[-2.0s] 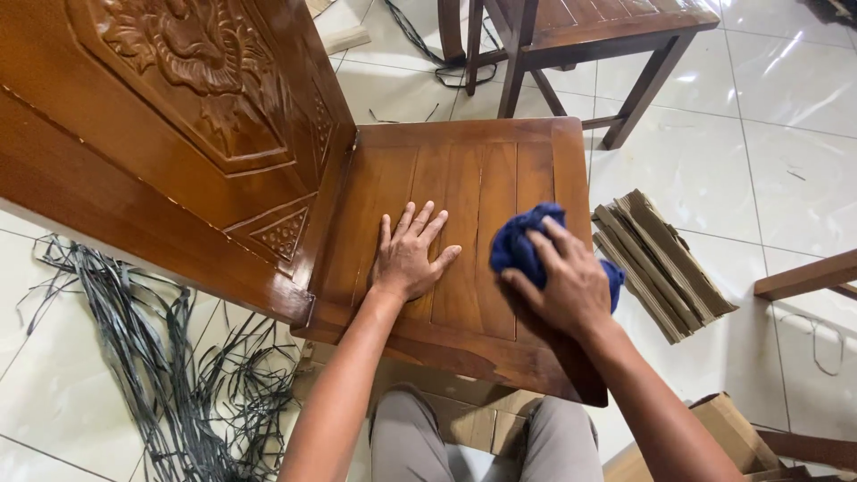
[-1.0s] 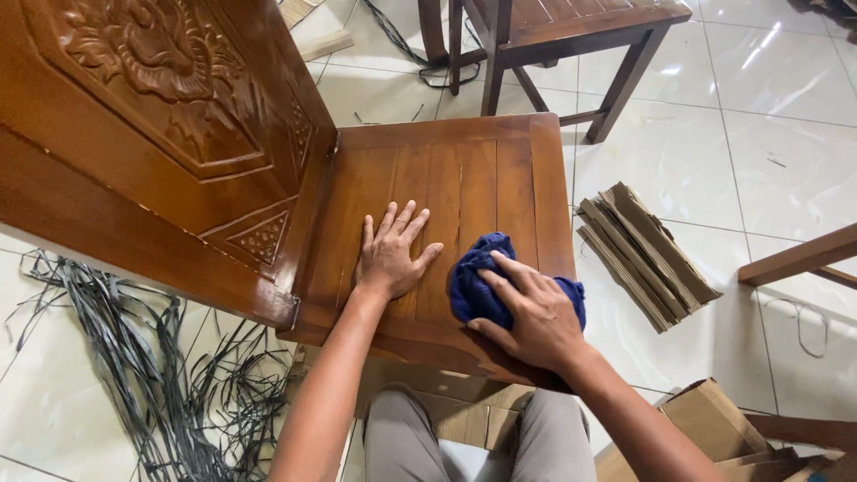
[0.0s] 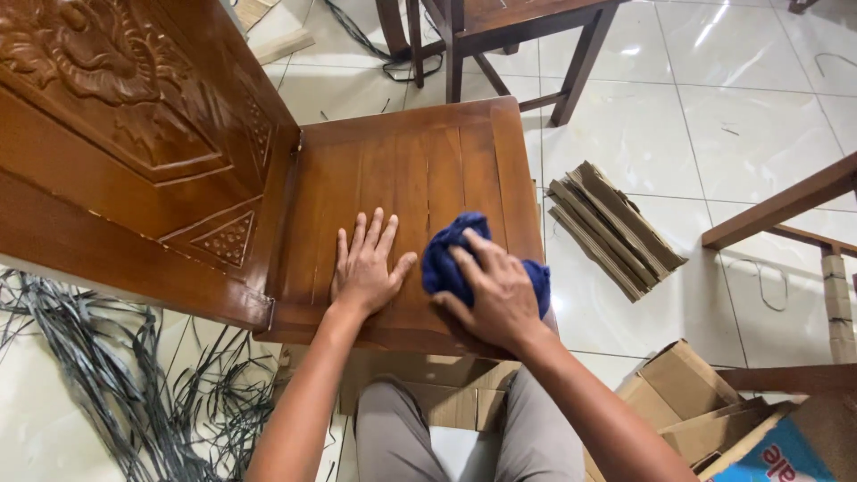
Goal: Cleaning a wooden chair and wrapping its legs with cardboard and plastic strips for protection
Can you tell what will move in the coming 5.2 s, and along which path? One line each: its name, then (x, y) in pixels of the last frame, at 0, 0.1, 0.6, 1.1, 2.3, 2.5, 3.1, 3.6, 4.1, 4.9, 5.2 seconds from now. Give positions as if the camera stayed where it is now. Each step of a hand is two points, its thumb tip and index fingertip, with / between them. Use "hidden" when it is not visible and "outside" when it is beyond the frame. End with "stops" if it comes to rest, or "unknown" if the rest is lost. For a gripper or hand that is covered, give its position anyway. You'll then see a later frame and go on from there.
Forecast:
blue cloth: (473, 262) (471, 273) (464, 283) (446, 258) (476, 262) (466, 277) (461, 263) (419, 271) (403, 256) (353, 251) (313, 266)
left hand: (415, 255)/(394, 220) (416, 273)/(394, 233) (412, 308)/(395, 261) (408, 297)/(393, 259) (386, 304)/(379, 278) (386, 304)/(379, 279) (378, 300)/(372, 278) (378, 306)/(367, 271) (376, 303)/(370, 283) (317, 346)/(304, 312) (295, 357)/(286, 317)
right hand: (441, 296)/(451, 247) (441, 314)/(451, 262) (438, 327)/(441, 274) (419, 290)/(423, 243) (442, 294)/(456, 248) (440, 311)/(445, 264) (436, 296)/(444, 248) (400, 315)/(397, 261) (382, 292)/(383, 242) (328, 283)/(330, 237) (293, 307)/(280, 261)

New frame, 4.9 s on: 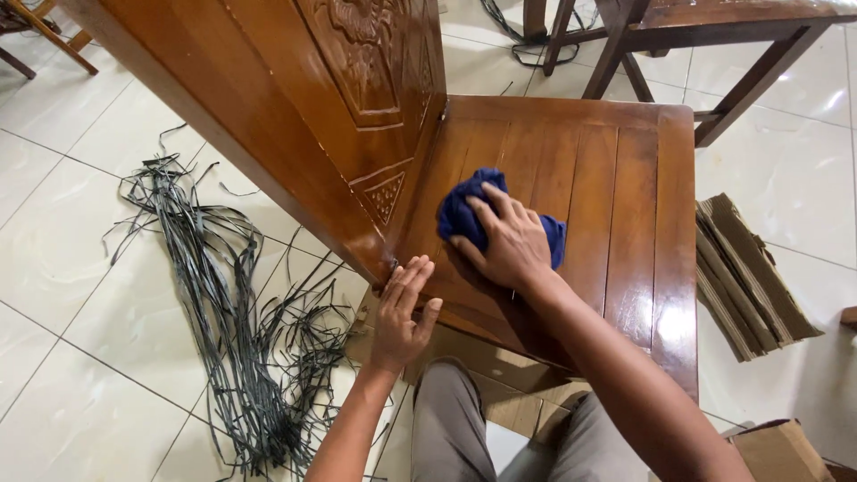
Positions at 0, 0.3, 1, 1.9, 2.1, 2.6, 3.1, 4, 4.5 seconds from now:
blue cloth: (490, 218) (443, 222) (549, 261) (656, 130) (638, 109) (508, 110) (504, 158) (461, 135) (441, 196)
left hand: (439, 299)/(434, 263) (424, 302)/(419, 263) (514, 287)/(509, 248) (549, 246)/(545, 203) (550, 235)/(537, 196) (530, 221)/(520, 190) (461, 245)/(455, 213) (460, 249)/(453, 225) (441, 264)/(437, 260)
right hand: (459, 242)/(471, 199) (414, 256)/(415, 209) (513, 292)/(523, 248) (615, 140)/(644, 109) (596, 117)/(629, 88) (475, 129)/(494, 93) (478, 189)/(483, 148) (426, 163)/(433, 130) (412, 231)/(411, 195)

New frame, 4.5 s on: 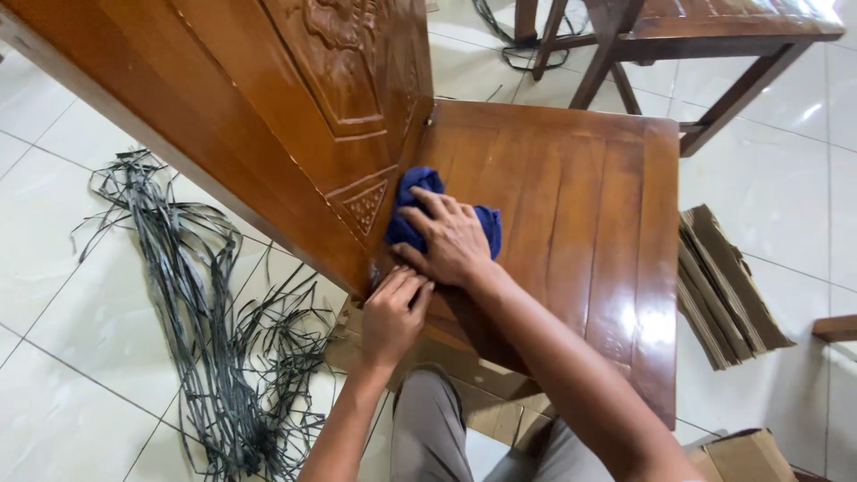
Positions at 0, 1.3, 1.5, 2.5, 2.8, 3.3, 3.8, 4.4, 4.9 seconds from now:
blue cloth: (434, 214) (575, 267) (582, 270) (514, 266) (472, 184) (406, 152) (421, 144) (444, 55) (463, 107)
left hand: (433, 284)/(428, 280) (505, 332)/(503, 288) (485, 328)/(483, 289) (462, 300)/(461, 279) (411, 255)/(416, 245) (372, 253)/(327, 242) (383, 215)/(349, 206) (396, 200)/(375, 197) (394, 205)/(390, 205)
right hand: (403, 249)/(403, 212) (523, 279)/(548, 245) (533, 286)/(553, 248) (481, 295)/(484, 252) (463, 195)/(463, 166) (384, 204)/(407, 162) (407, 193)/(426, 142) (430, 102)/(453, 39) (463, 89)/(477, 75)

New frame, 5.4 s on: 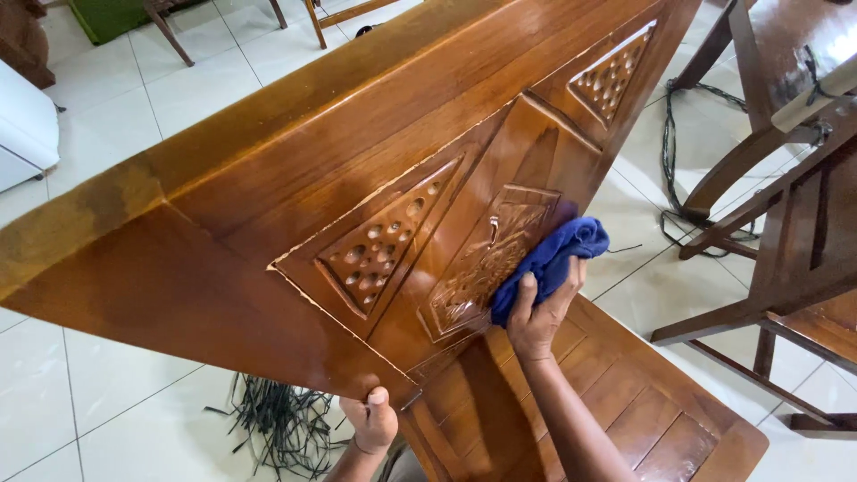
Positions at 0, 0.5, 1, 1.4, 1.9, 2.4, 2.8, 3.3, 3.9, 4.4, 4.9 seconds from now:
blue cloth: (550, 265) (578, 204) (620, 159) (701, 93) (676, 81) (599, 120) (589, 132) (544, 164) (395, 275) (417, 355) (461, 327)
left hand: (377, 388)/(377, 404) (385, 384)/(386, 379) (380, 376)/(382, 368) (383, 374)/(365, 352) (363, 382)/(353, 355) (346, 384)/(311, 332) (334, 382)/(353, 388) (346, 375)/(365, 378) (331, 364)/(358, 370) (354, 380)/(369, 370) (388, 365)/(376, 358)
right hand: (528, 277)/(569, 251) (532, 241)/(592, 202) (578, 197)/(641, 149) (651, 135)/(741, 72) (596, 149)/(691, 76) (518, 213)/(599, 139) (513, 226)/(591, 153) (459, 261)/(530, 196) (333, 331)/(351, 360) (395, 391)/(393, 381) (434, 353)/(470, 322)

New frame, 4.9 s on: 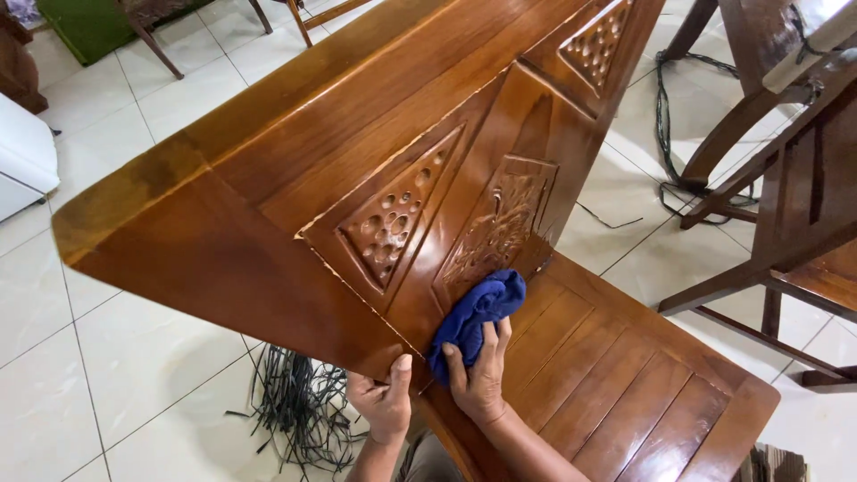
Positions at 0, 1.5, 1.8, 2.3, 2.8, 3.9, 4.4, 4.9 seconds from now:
blue cloth: (475, 319) (545, 303) (530, 322) (563, 321) (634, 309) outside outside outside
left hand: (405, 361)/(392, 355) (436, 395)/(418, 389) (435, 411)/(418, 402) (508, 371)/(500, 349) (523, 377)/(513, 328) (554, 467)/(571, 417) (544, 465)/(566, 429) (545, 473)/(561, 432)
right hand: (449, 346)/(483, 314) (517, 317)/(528, 286) (498, 339)/(506, 307) (547, 339)/(548, 311) (607, 318)/(626, 294) (586, 477)/(617, 463) outside outside

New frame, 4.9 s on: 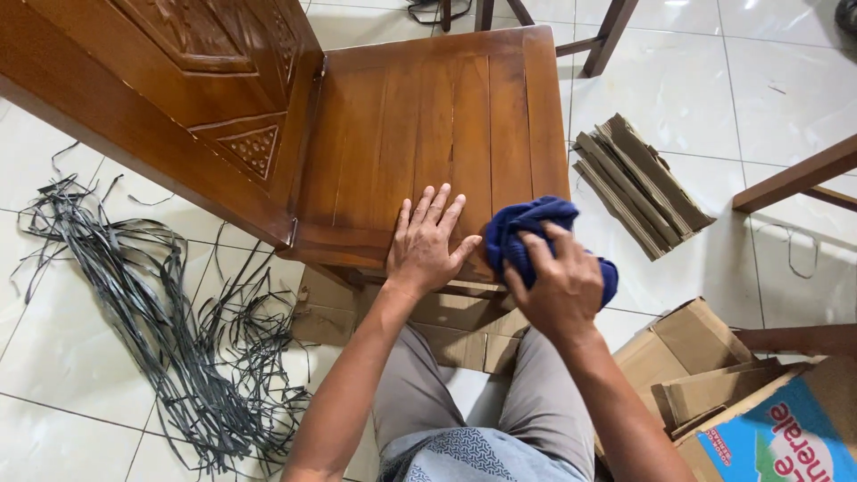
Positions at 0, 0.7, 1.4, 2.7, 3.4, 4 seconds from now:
blue cloth: (545, 246) (541, 161) (525, 39) (555, 242) (558, 235) (562, 233)
left hand: (478, 241)/(462, 199) (472, 211)/(464, 176) (488, 150)/(469, 115) (484, 225)/(477, 189) (485, 217)/(476, 189) (484, 213)/(477, 189)
right hand: (512, 264)/(525, 236) (516, 171)/(524, 148) (501, 47)/(514, 26) (532, 262)/(543, 229) (537, 240)/(554, 218) (543, 233)/(560, 214)

